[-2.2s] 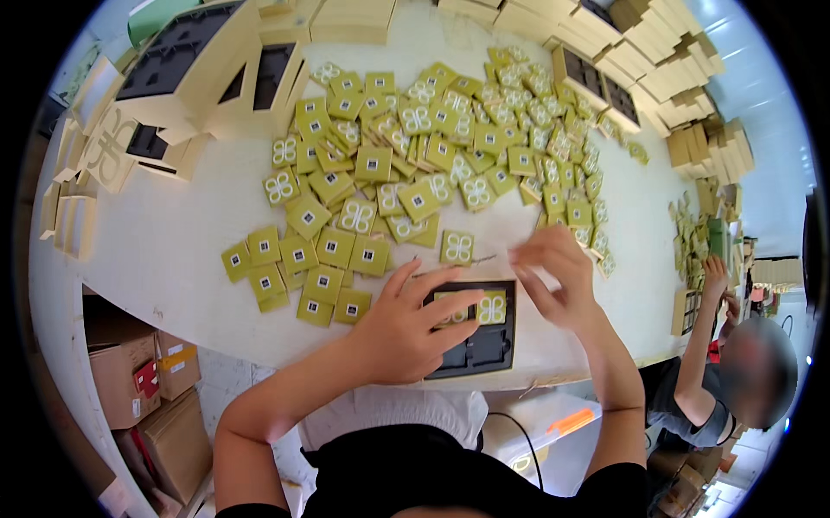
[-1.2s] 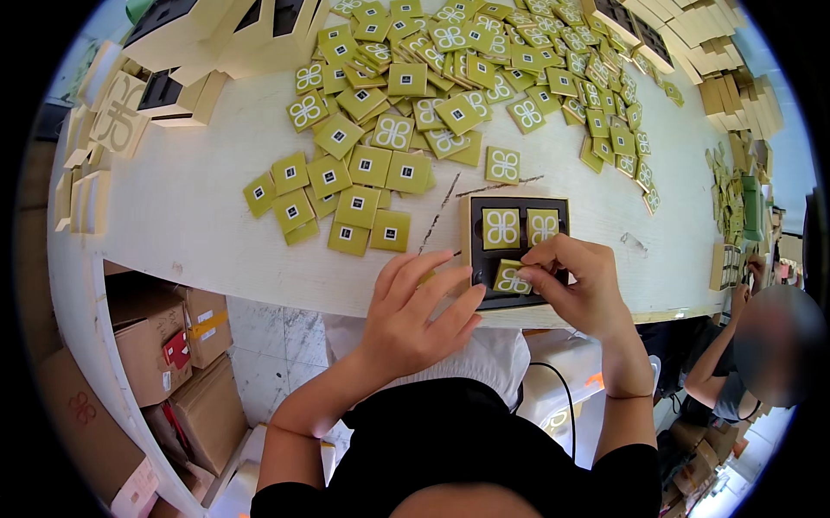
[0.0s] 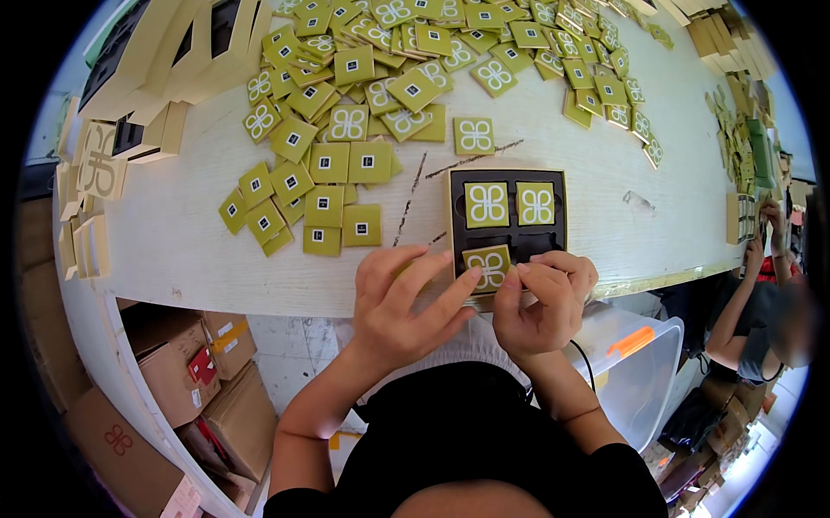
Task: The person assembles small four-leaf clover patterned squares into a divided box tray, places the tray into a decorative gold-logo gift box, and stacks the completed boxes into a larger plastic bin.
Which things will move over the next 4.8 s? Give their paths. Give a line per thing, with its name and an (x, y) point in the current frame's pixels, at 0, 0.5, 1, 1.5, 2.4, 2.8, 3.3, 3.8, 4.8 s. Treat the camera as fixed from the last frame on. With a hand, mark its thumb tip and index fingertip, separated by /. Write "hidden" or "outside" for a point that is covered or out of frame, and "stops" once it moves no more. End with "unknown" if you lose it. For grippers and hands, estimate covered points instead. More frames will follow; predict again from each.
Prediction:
green clover square: (473, 136) (473, 136) (473, 136) (473, 136) (516, 130) (533, 264) (534, 261) (534, 264) hidden
left hand: (460, 306)/(475, 275) (464, 292)/(462, 254) (458, 284)/(468, 255) (466, 277)/(461, 241) (466, 246)/(465, 205) (484, 290)/(499, 282) (496, 296)/(517, 274) (498, 292)/(516, 254) (521, 286)/(532, 256)
right hand: (504, 274)/(515, 271) (494, 276)/(502, 276) (490, 279)/(500, 261) (493, 301)/(490, 280) (525, 128)/(527, 118) (525, 259)/(533, 245) (529, 256)/(543, 243) (543, 250)/(561, 206) (551, 244)/(557, 197)

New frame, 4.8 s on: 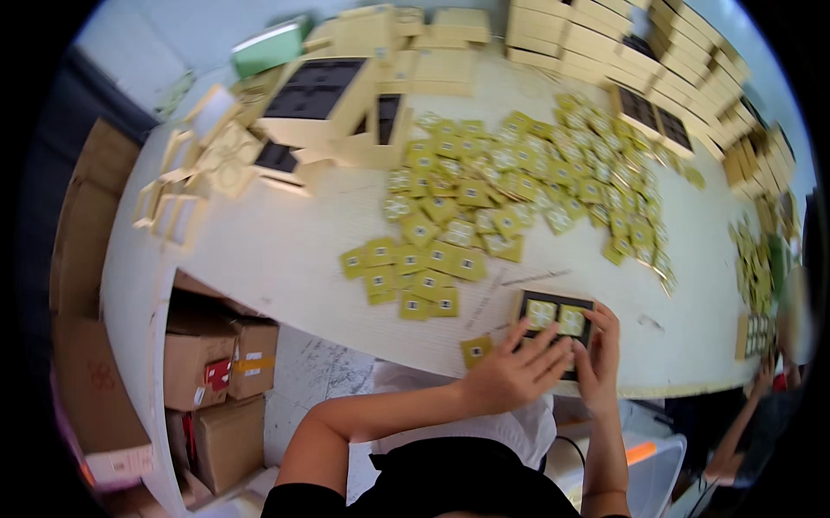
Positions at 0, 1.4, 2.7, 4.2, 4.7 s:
gold gift box lid with clover logo: (185, 220) (185, 220) (253, 230) (537, 334) (536, 323)
gold gift box lid with clover logo: (231, 159) (233, 162) hidden (241, 196) (241, 196)
left hand: (547, 377)/(560, 354) (222, 171)/(222, 177) (242, 297)/(228, 277) (505, 306)/(499, 290) (516, 300)/(499, 288)
right hand: (576, 349)/(586, 312) (611, 343)/(611, 337) (597, 369)/(618, 348) (492, 401)/(562, 332) (496, 382)/(570, 324)

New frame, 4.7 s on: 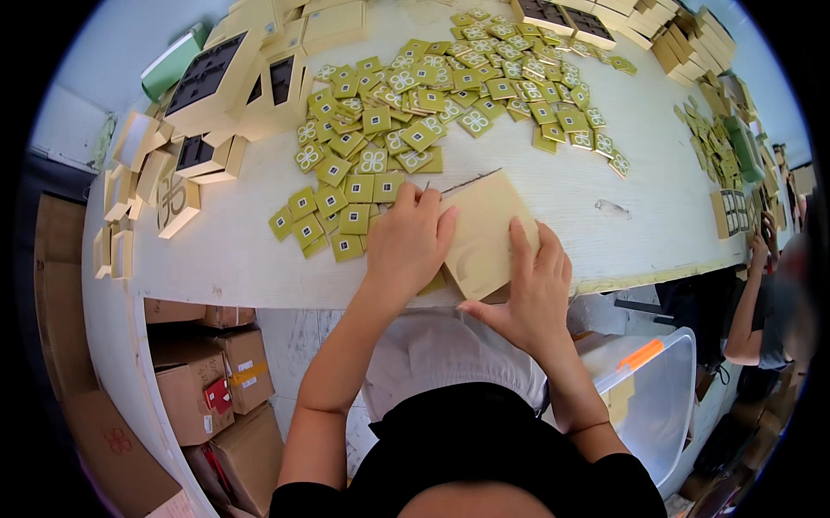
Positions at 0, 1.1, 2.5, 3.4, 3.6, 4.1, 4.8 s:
gold box with black divided tray: (214, 80) (214, 80) (213, 84) (428, 264) (451, 262) (473, 235) (463, 248)
gold gift box lid with clover logo: (486, 236) (581, 450) hidden hidden hidden hidden hidden
green clover square: (433, 281) (433, 281) (473, 198) (474, 215) (496, 197) (488, 258) (454, 225)
left hand: (454, 213)/(435, 207) (520, 335)/(548, 319) (235, 133)/(179, 107) (412, 323)/(410, 275) (428, 321)/(430, 281) (462, 264)/(444, 217) (446, 259)/(422, 212)
right hand: (459, 306)/(519, 224) (589, 457)/(595, 455) (473, 220)/(461, 198) (484, 230)/(479, 198) (496, 222)/(487, 201) (501, 268)/(489, 256) (467, 237)/(461, 216)

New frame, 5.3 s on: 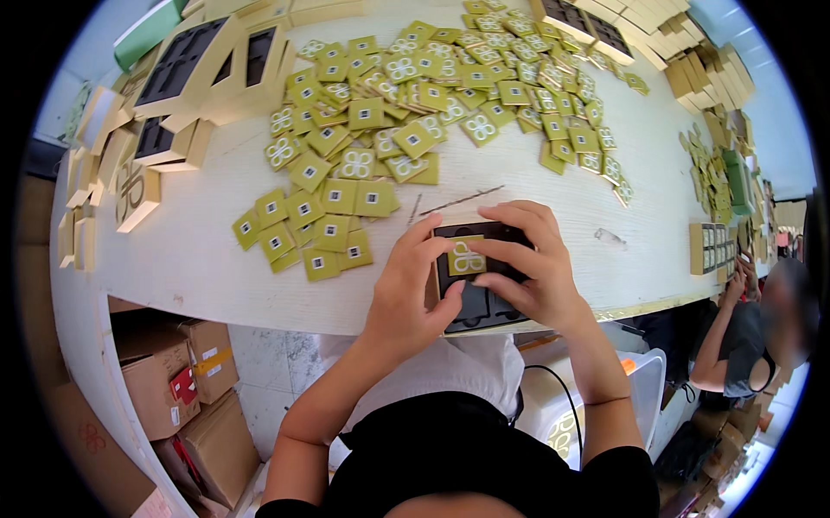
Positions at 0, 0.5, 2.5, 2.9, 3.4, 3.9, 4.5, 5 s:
green clover square: (563, 152) (563, 152) (563, 152) (563, 152) (563, 152) (579, 165) (516, 250) (514, 250)
left hand: (456, 287)/(448, 247) (452, 286)/(468, 251) (432, 286)/(459, 255) (449, 289)/(457, 255) (437, 295)/(447, 265) (481, 328)/(483, 272) (477, 337)/(485, 264) (481, 337)/(495, 266)
right hand: (483, 276)/(480, 245) (502, 309)/(495, 265) (493, 314)/(483, 275) (502, 310)/(486, 268) (554, 195)/(559, 164) (578, 162)/(582, 149) (514, 235)/(529, 231) (532, 289)/(529, 261)

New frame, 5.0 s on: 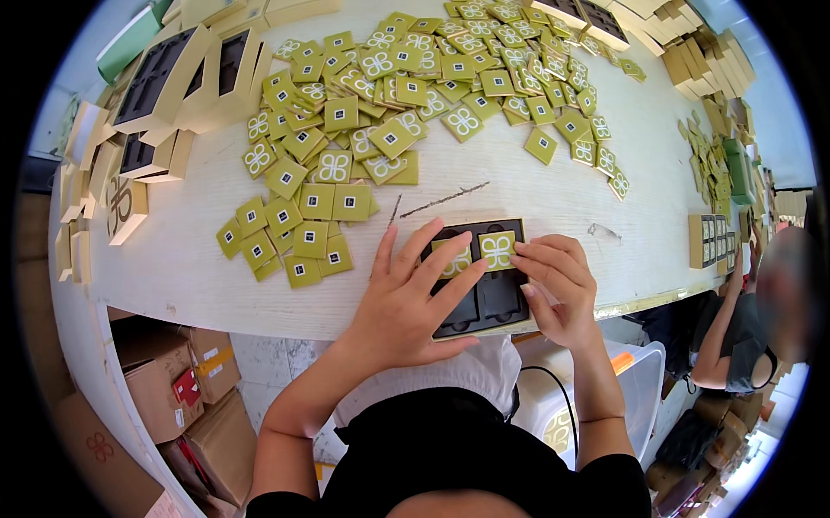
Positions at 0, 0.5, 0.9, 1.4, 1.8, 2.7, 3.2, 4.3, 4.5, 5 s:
green clover square: (541, 145) (541, 145) (541, 145) (556, 158) (483, 284) (457, 295) stops
green clover square: hidden hidden hidden hidden hidden hidden hidden (574, 125) (570, 127) (544, 250)
left hand: (468, 338)/(480, 267) (465, 336)/(479, 267) (454, 335)/(467, 270) (434, 333)/(436, 287) (442, 344)/(445, 301) (438, 341)/(444, 303) (438, 341)/(443, 308) (433, 337)/(442, 309) (433, 336)/(436, 313) (433, 338)/(433, 315)
right hand: (521, 288)/(516, 260) (516, 300)/(511, 263) (535, 184)/(541, 158) (555, 158)/(551, 138) (494, 294)/(493, 256) (490, 312)/(472, 282) (498, 319)/(484, 300) (524, 276)/(525, 245) (564, 138)/(569, 116) (544, 239)/(539, 219)

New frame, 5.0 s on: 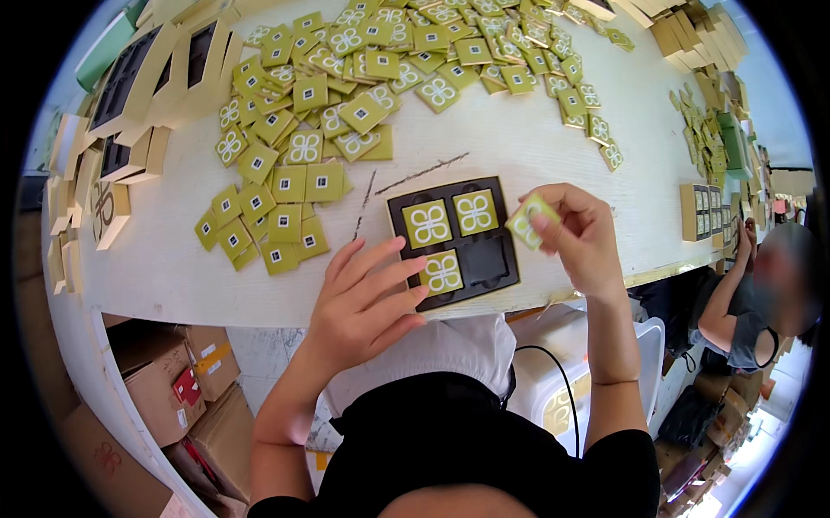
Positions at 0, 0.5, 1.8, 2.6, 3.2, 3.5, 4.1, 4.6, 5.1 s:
green clover square: (533, 221) (487, 262) stops
left hand: (420, 320)/(418, 296) (422, 320)/(422, 295) (452, 308)/(483, 267) (438, 313)/(474, 275) unknown
right hand: (533, 211)/(527, 190) (501, 255)/(507, 238) (522, 288)/(515, 264) (522, 280)/(507, 265) (517, 274)/(507, 265) (519, 277)/(508, 267) (516, 274)/(507, 270) (517, 281)/(509, 276) (518, 279)/(507, 276)

